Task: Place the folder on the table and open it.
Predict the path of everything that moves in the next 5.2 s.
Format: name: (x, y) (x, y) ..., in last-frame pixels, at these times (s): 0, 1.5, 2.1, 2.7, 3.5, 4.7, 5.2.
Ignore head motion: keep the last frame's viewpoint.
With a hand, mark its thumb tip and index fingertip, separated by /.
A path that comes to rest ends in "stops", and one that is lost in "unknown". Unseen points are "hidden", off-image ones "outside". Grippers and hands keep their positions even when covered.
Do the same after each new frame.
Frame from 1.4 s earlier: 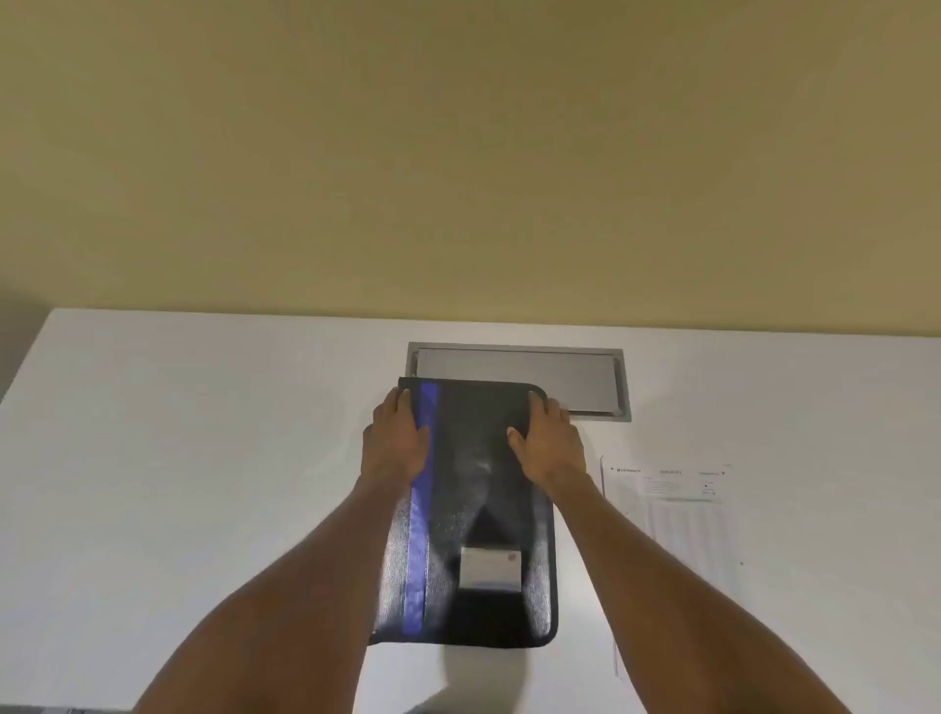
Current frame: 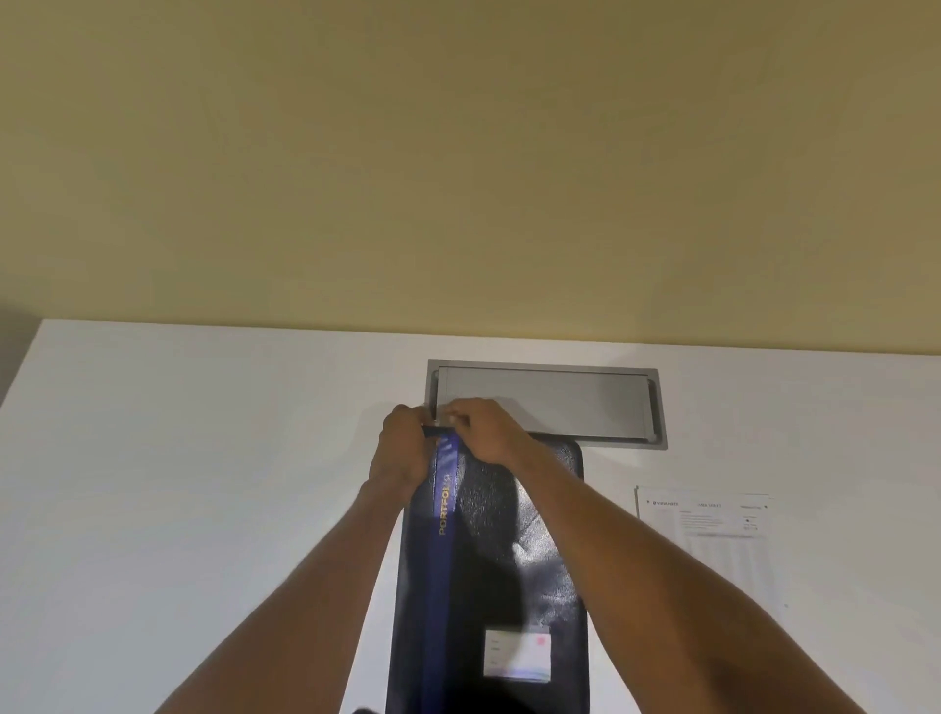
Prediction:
black zippered portfolio folder with blue stripe: (490, 574) (484, 547) (490, 548) (490, 546) (489, 553) (499, 576) (493, 605)
left hand: (428, 435)/(432, 432) (424, 413)/(423, 405) (433, 418)/(428, 398) (518, 701)/(534, 604) (519, 689)/(524, 606) (535, 710)/(538, 638) (523, 707)/(611, 689)
right hand: (460, 417)/(445, 417) (594, 419)/(588, 427) (594, 494)/(586, 491) (595, 487)/(583, 490) (593, 616)/(584, 613) outside unknown

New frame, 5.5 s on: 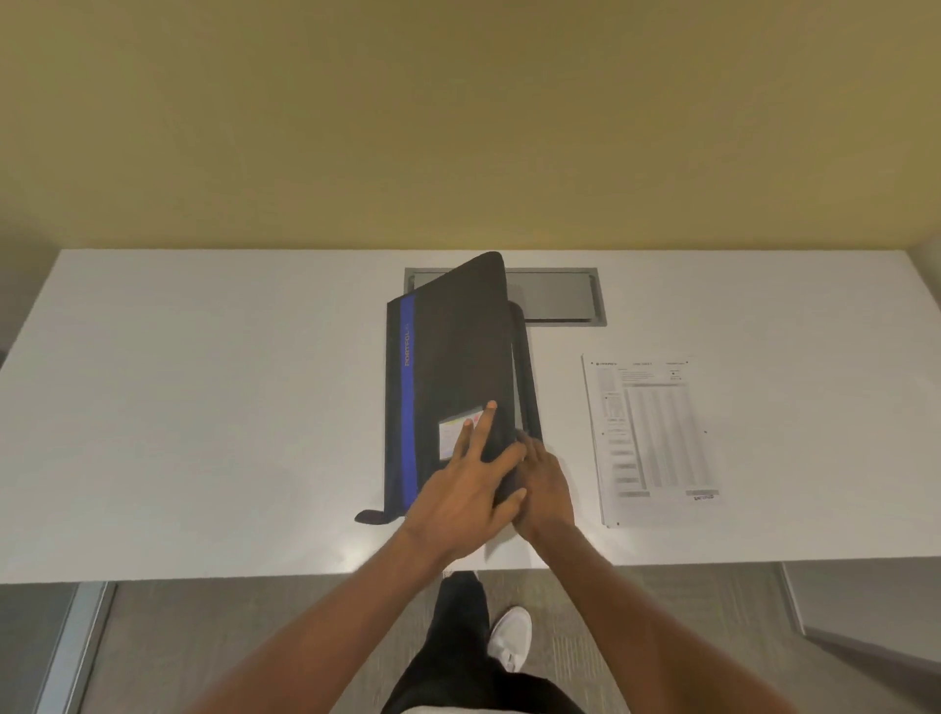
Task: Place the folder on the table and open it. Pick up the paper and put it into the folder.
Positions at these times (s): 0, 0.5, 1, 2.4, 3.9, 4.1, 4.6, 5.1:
black zippered portfolio folder with blue stripe: (459, 395) (446, 404) (379, 406) stops
stack of printed white paper sheets: (651, 439) (651, 439) (651, 439) (651, 439) (650, 444) (656, 441) (664, 409) (678, 370)
left hand: (524, 488)/(526, 447) (369, 447)/(379, 436) (215, 464)/(198, 444) (494, 403)/(473, 380) (626, 425)/(610, 429) (631, 421)/(624, 416) (636, 397)/(620, 384) (671, 362)/(659, 340)

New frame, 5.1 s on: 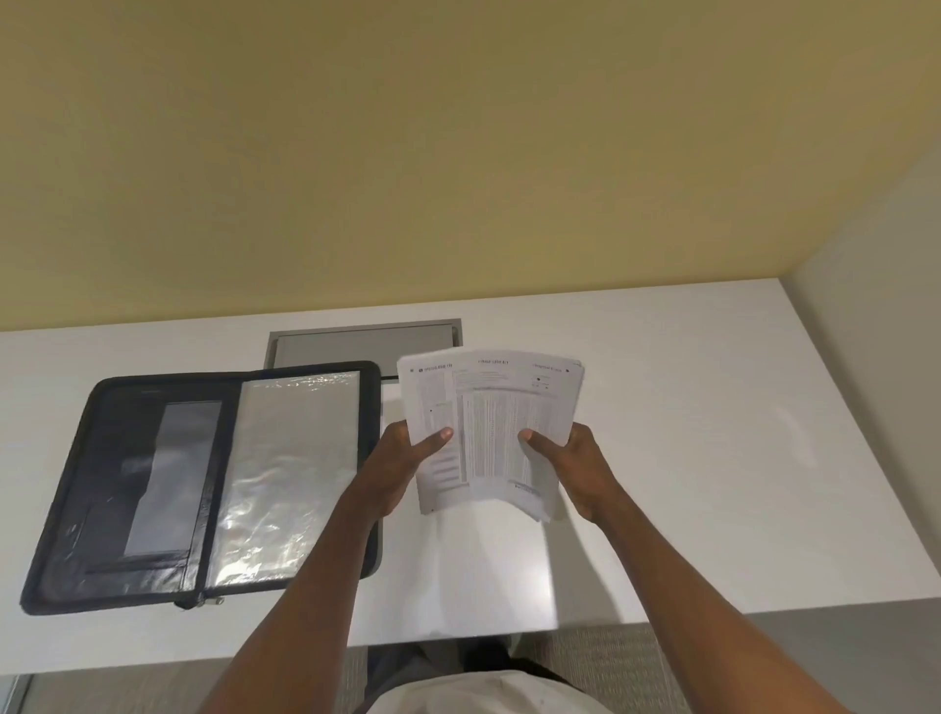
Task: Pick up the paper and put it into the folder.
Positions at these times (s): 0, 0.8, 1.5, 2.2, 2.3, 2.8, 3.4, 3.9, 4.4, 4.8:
stack of printed white paper sheets: (488, 431) (503, 471) (487, 458) (373, 451) (362, 441) (338, 407) (333, 401) (342, 381) (329, 336) (279, 288)
left hand: (453, 431)/(454, 406) (467, 474)/(462, 451) (457, 477)/(448, 452) (273, 444)/(275, 430) (248, 419)/(248, 402) (242, 389)/(241, 365) (245, 399)/(255, 394) (252, 402)/(258, 400) (270, 407)/(272, 405) (286, 422)/(298, 417)
right hand: (527, 432)/(523, 422) (525, 476)/(530, 455) (519, 470)/(517, 452) (417, 449)/(417, 435) (404, 441)/(406, 430) (382, 415)/(378, 418) (373, 410)/(372, 410) (383, 393)/(381, 392) (371, 352)/(371, 352) (331, 300)/(333, 302)

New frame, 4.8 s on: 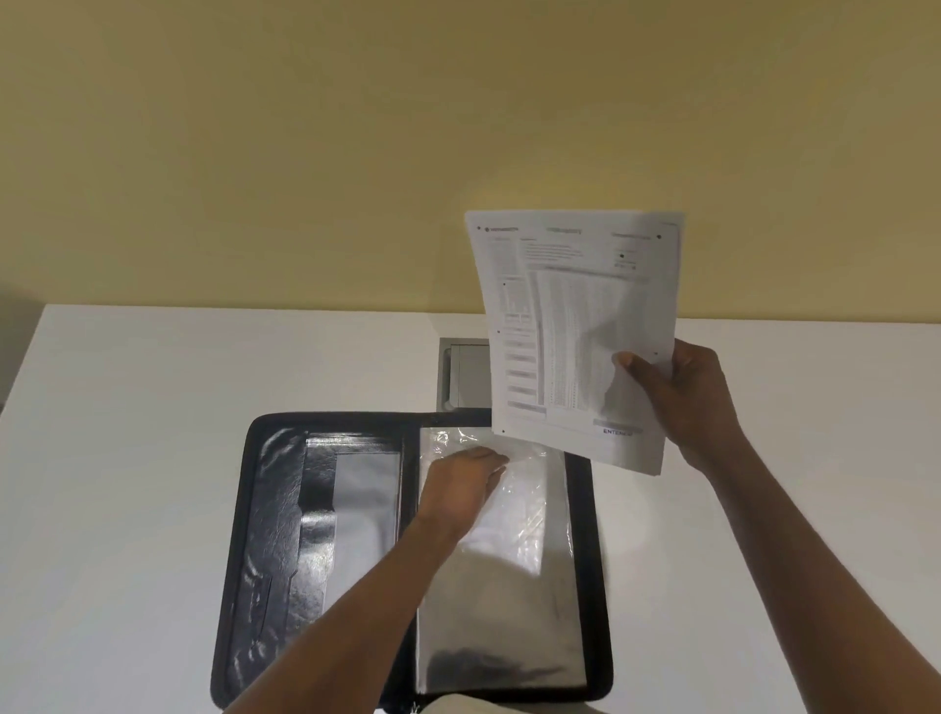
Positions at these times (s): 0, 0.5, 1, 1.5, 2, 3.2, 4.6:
stack of printed white paper sheets: (576, 342) (482, 375) (465, 357) (466, 362) (475, 367) (481, 381) (487, 451)
left hand: (496, 470)/(505, 462) (496, 478)/(506, 475) (539, 464)/(541, 468) (546, 508)/(549, 496) (545, 504)/(553, 491) (530, 469)/(540, 471) (562, 443)/(562, 450)
right hand: (624, 354)/(621, 354) (533, 361)/(523, 354) (506, 351)/(504, 337) (500, 355)/(500, 339) (506, 365)/(506, 349) (511, 385)/(516, 378) (546, 396)/(543, 394)

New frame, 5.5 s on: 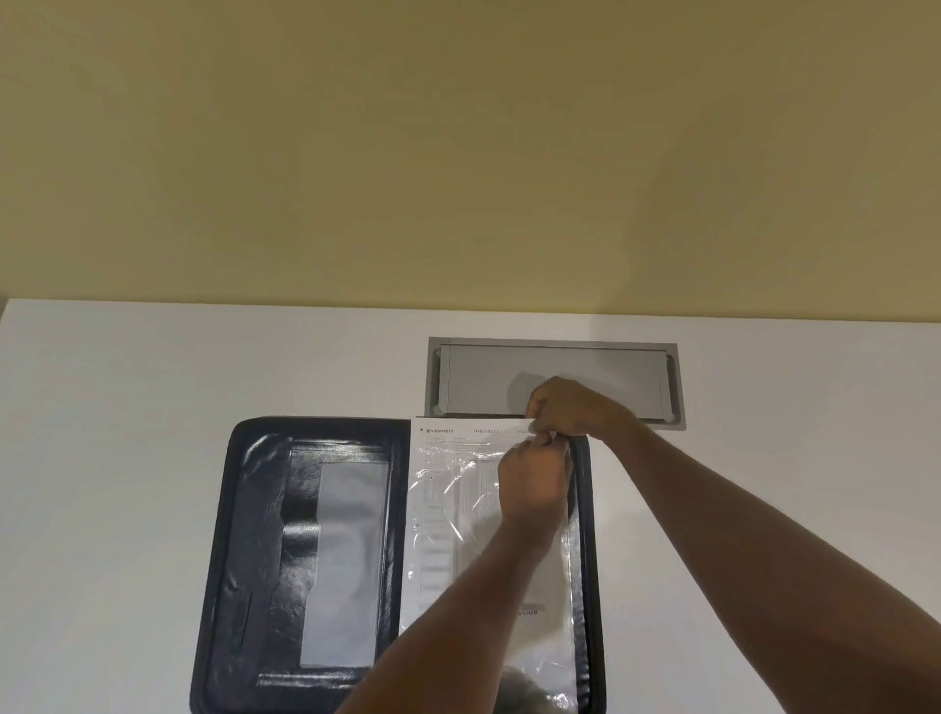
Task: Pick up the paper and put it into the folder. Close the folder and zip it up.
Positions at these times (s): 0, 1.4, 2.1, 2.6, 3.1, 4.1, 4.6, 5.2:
black zippered portfolio folder with blue stripe: (396, 567) (400, 566) (399, 566) (400, 567) (400, 575) (467, 590) (481, 617) (519, 697)
stack of printed white paper sheets: (479, 527) (489, 580) stops
left hand: (557, 449)/(561, 454) (454, 444)/(456, 429) (449, 444)/(451, 442) (427, 424)/(428, 409) (278, 466)/(251, 439) (301, 479)/(284, 469) (291, 472)/(283, 485) (380, 477)/(377, 477)
right hand: (535, 430)/(532, 425) (545, 457)/(553, 448) (548, 451)/(558, 437) (582, 455)/(578, 446) (509, 628)/(514, 566) (594, 649)/(607, 588) (600, 686)/(603, 626) outside

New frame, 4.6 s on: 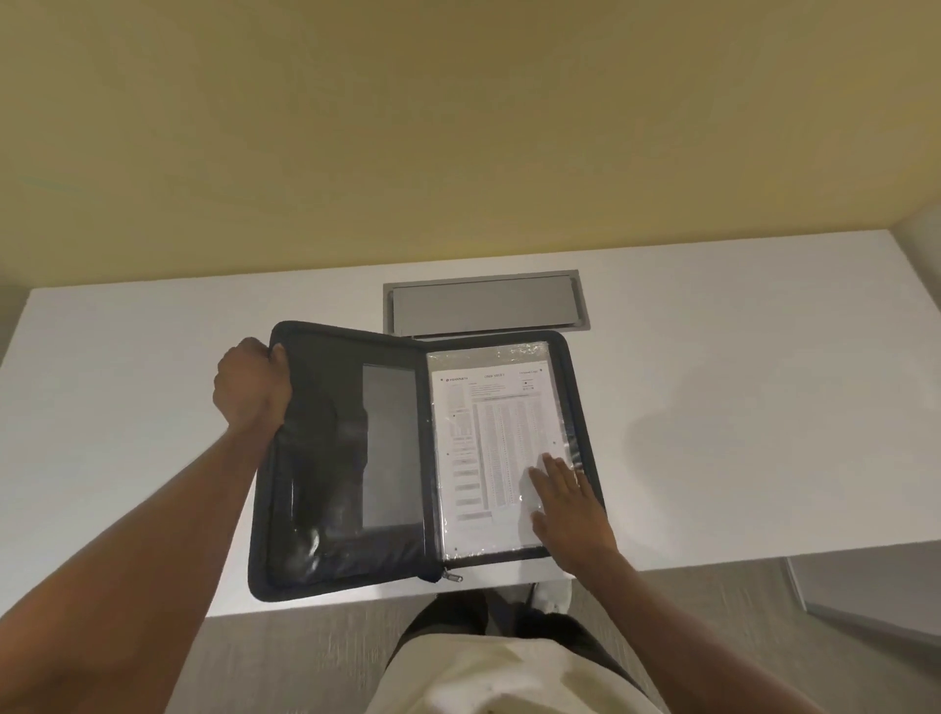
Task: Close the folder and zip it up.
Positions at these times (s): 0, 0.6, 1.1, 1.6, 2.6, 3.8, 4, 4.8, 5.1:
black zippered portfolio folder with blue stripe: (431, 456) (449, 460) (507, 461) (519, 444) stops
left hand: (273, 348)/(268, 365) (336, 316)/(334, 319) (417, 302)/(417, 318) (521, 424)/(512, 381) (524, 498)/(516, 444) (454, 576)/(452, 576) (450, 576)/(446, 585) (434, 576)/(431, 579) (500, 565)/(485, 504)
right hand: (533, 508)/(533, 466) (334, 530)/(358, 463) (413, 506)/(427, 445) (576, 489)/(582, 434) (586, 511)/(591, 465) (467, 582)/(465, 576) (462, 594)/(468, 594) (588, 566)/(587, 576) (610, 569)/(607, 582)

